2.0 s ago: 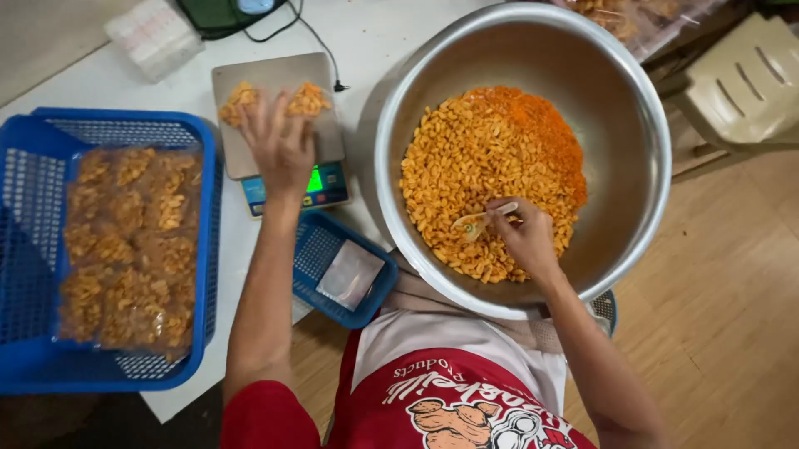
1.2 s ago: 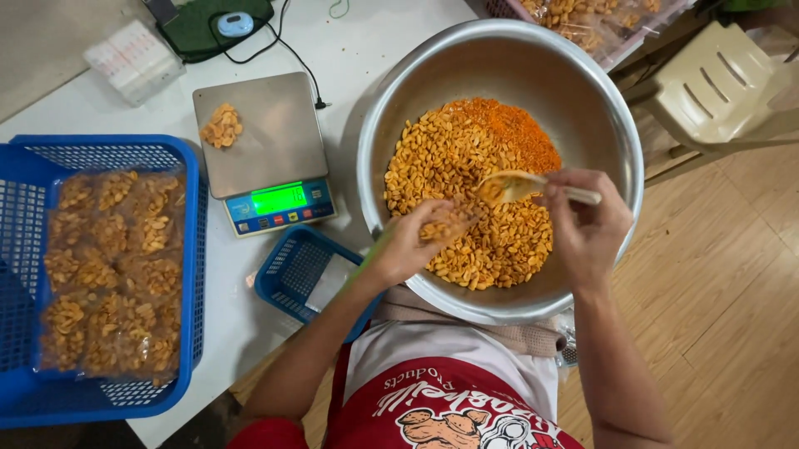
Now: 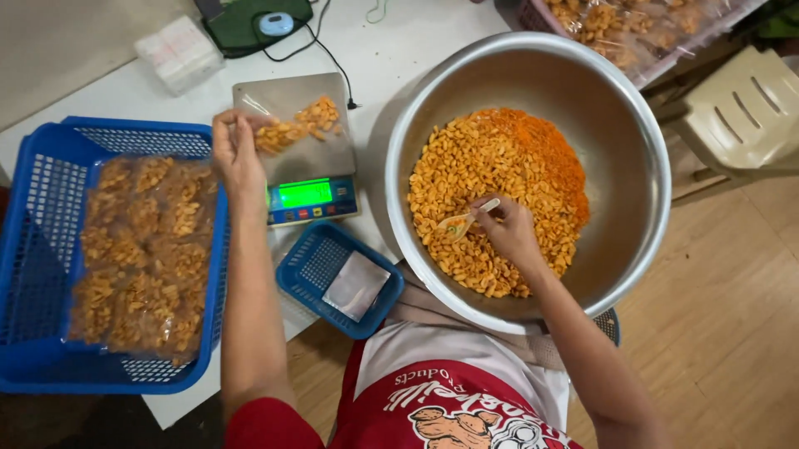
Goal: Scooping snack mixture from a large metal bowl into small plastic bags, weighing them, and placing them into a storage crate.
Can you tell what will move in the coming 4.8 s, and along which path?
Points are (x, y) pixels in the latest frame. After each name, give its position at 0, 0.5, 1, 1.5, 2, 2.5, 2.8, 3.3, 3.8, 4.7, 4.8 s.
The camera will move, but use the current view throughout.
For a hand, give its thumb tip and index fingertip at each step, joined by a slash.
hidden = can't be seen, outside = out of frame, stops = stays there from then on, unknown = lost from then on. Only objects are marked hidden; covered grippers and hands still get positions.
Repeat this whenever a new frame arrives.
small cream plastic spoon: (467, 220) (545, 182) (555, 193) (497, 219) (504, 228) (515, 233) (522, 228) (500, 230) (493, 217) (474, 216) (486, 209)
small clear snack bag: (320, 116) (320, 116) (320, 116) (320, 116) (463, 233) (492, 255) (494, 247) (498, 280) (129, 217) hidden hidden
small clear snack bag: (277, 135) (461, 223) (389, 134) (262, 125) stops
left hand: (237, 120)/(243, 115) (461, 254)/(471, 200) (380, 135)/(387, 136) (326, 127)/(323, 127) (471, 226)/(474, 195) (516, 248)/(513, 236) (510, 237)/(513, 221) (495, 241)/(509, 254) (156, 223)/(112, 206) (376, 247)/(380, 240) (404, 241)/(405, 242)
right hand: (476, 210)/(472, 205) (565, 183)/(565, 178) (571, 194)/(569, 192) (508, 216)/(504, 211) (503, 230)/(502, 226) (503, 237)/(503, 227) (509, 234)/(515, 223) (510, 228)/(511, 222) (507, 209)/(503, 204) (478, 211)/(474, 209) (497, 204)/(495, 200)

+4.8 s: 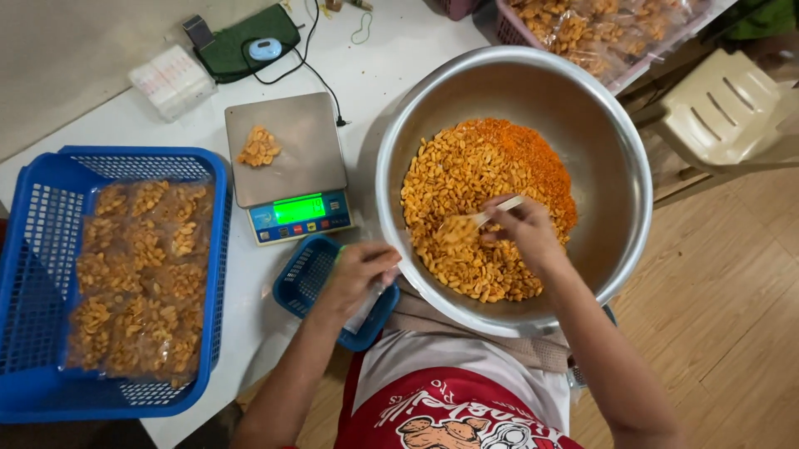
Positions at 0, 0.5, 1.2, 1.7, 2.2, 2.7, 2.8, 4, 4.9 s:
small cream plastic spoon: (477, 220) (494, 197) (506, 218) (486, 229) (492, 198) (478, 251) (480, 246) (486, 234) (497, 241)
small clear snack bag: (258, 147) (258, 147) (258, 147) (191, 159) hidden hidden hidden hidden hidden
small clear snack bag: (385, 276) (463, 224) (327, 134) (310, 128) (310, 128) (310, 128) (310, 128) (310, 128) (465, 247)
small clear snack bag: hidden hidden hidden hidden hidden (381, 261) (396, 256) (260, 139) (235, 138)
left hand: (400, 255)/(401, 256) (468, 238)/(464, 226) (333, 138)/(332, 134) (172, 150)/(172, 146) (354, 291)/(334, 281) (377, 249)/(382, 243) (404, 248)/(405, 245) (271, 144)/(275, 140) (464, 236)/(468, 224)
right hand: (488, 215)/(485, 211) (509, 209)/(501, 202) (520, 207)/(521, 207) (502, 220)/(497, 218) (503, 189)/(497, 194) (479, 246)/(477, 243) (485, 241)/(483, 240) (501, 229)/(492, 225) (504, 243)/(497, 237)

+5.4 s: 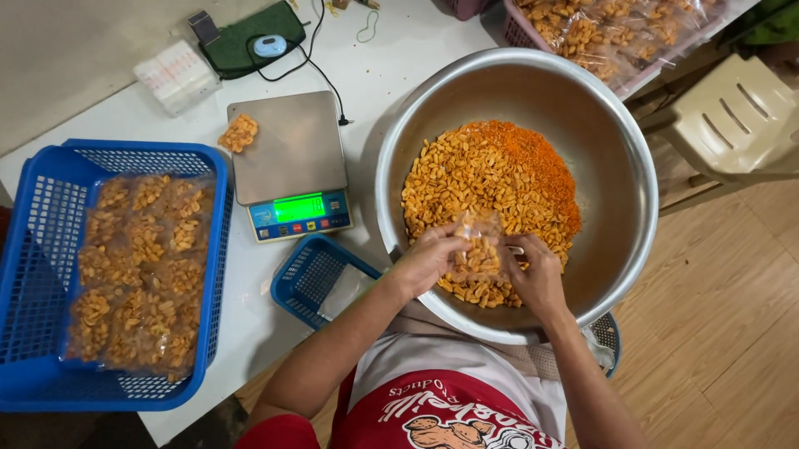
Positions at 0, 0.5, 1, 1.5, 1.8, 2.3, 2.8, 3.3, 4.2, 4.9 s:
small cream plastic spoon: (509, 249) (514, 250) (498, 243) (468, 194) (458, 237) (514, 214) (532, 200) (514, 234) (540, 206) (466, 237)
small clear snack bag: (477, 249) (491, 277) (108, 223) hidden hidden hidden hidden hidden hidden hidden
small clear snack bag: (238, 132) (238, 132) (238, 132) (238, 132) (238, 132) (238, 132) (238, 132) (238, 132) (238, 132) (246, 153)
small clear snack bag: hidden hidden hidden hidden (328, 268) (430, 249) (472, 233) (467, 249) (439, 204) (305, 136)
left hand: (473, 246)/(476, 235) (477, 242)/(492, 249) (135, 242)/(122, 210) (360, 288)/(340, 288) (324, 264)/(331, 261) (446, 260)/(434, 243) (475, 253)/(477, 218) (463, 259)/(475, 233) (446, 202)/(457, 199) (219, 142)/(225, 140)
right hand: (507, 249)/(504, 246) (503, 253)/(506, 248) (512, 240)/(511, 234) (472, 187)/(469, 193) (466, 240)/(459, 236) (520, 206)/(518, 199) (537, 215)/(531, 211) (541, 224)/(525, 232) (564, 203)/(564, 202) (478, 231)/(470, 226)

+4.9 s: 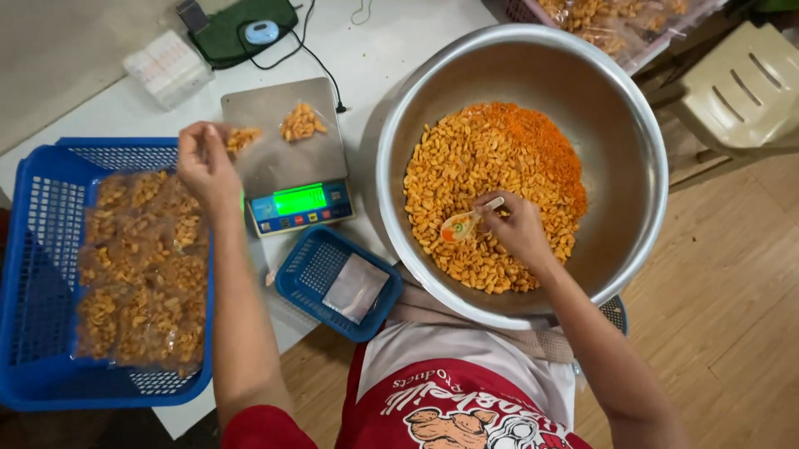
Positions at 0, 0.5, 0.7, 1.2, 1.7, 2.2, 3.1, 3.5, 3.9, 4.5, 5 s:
small cream plastic spoon: (469, 220) (466, 229) (473, 225) (510, 190) (484, 206) (431, 190) (495, 198) (531, 186) (483, 231) (534, 201) (551, 198)
small clear snack bag: (240, 140) (413, 215) (428, 234) (441, 239) (173, 340) hidden hidden hidden hidden hidden hidden
small clear snack bag: (301, 122) (301, 122) (301, 122) (301, 122) (301, 122) (301, 122) (301, 122) (301, 122) (301, 122) (417, 206) (476, 230)
small clear snack bag: hidden hidden hidden hidden hidden hidden (463, 222) (460, 216) (271, 120) (264, 125) (264, 125)
left hand: (211, 129)/(218, 128) (424, 250)/(409, 181) (431, 257)/(431, 219) (458, 254)/(449, 218) (197, 321)/(148, 325) (340, 267)/(333, 269) (465, 236)/(463, 213) (468, 205)/(472, 202) (285, 134)/(278, 116) (431, 239)/(419, 176) (465, 259)/(480, 212)
right hand: (482, 212)/(473, 208) (476, 225)/(469, 220) (486, 218)/(480, 214) (530, 191)/(528, 190) (498, 194)/(492, 190) (439, 197)/(435, 199) (508, 215)/(498, 213) (550, 190)/(542, 187) (493, 225)/(487, 219) (553, 194)/(554, 189) (574, 188)/(575, 185)

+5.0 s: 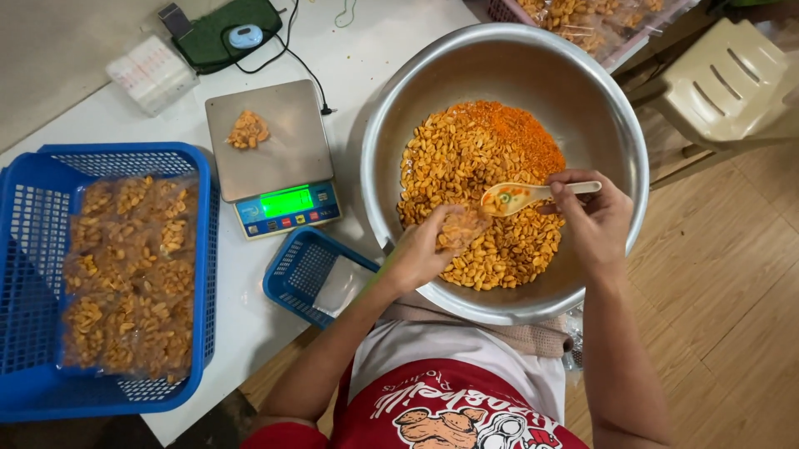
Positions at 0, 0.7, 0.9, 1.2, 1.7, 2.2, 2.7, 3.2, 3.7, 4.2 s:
small cream plastic spoon: (531, 195) (510, 213) (499, 185) (467, 205) (491, 235) (482, 198) (518, 200) (467, 232) (503, 213) (529, 190)
small clear snack bag: (459, 228) (184, 277) (151, 324) hidden hidden hidden hidden hidden hidden hidden
small clear snack bag: (248, 130) (248, 130) (248, 130) (248, 130) (248, 130) (248, 130) (248, 130) (240, 124) (249, 174) (461, 224)
small clear snack bag: hidden hidden hidden hidden (369, 262) (453, 230) (413, 180) (299, 128) stops
left hand: (450, 257)/(463, 211) (218, 268)/(208, 273) (170, 309)/(130, 325) (352, 286)/(329, 275) (369, 253)/(371, 247) (465, 244)/(452, 211) (416, 176)/(417, 179) (250, 137)/(247, 131) (209, 173)/(216, 170) (462, 254)/(464, 203)
right hand: (551, 184)/(553, 181) (527, 205)/(522, 200) (510, 185)/(505, 177) (478, 207)/(471, 208) (499, 228)/(496, 225) (502, 217)/(494, 213) (534, 205)/(527, 201) (475, 229)/(472, 223) (520, 202)/(518, 197) (552, 186)/(551, 181)

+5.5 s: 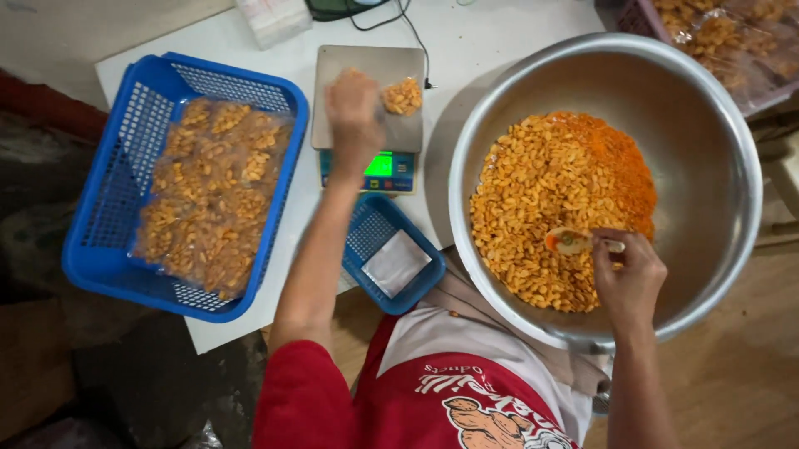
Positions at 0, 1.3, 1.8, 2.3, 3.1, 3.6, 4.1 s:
small cream plastic spoon: (579, 242) (563, 260) (622, 234) (650, 218) (547, 238) (579, 239) (535, 228)
small clear snack bag: (351, 82) (362, 82) (362, 82) (362, 82) (340, 88) (185, 235) hidden
small clear snack bag: hidden (390, 231) (529, 249) (545, 247) (397, 87) stops
left hand: (369, 109)/(377, 86) (393, 225)/(398, 221) (540, 256)/(540, 239) (551, 239)/(555, 236) (318, 82)/(317, 79) (206, 253)/(198, 233) (394, 246)/(392, 246)
right hand: (601, 238)/(597, 235) (568, 259)/(566, 255) (645, 230)/(644, 231) (658, 235)/(658, 228) (566, 231)/(558, 226) (600, 236)/(594, 231) (541, 231)/(536, 230)

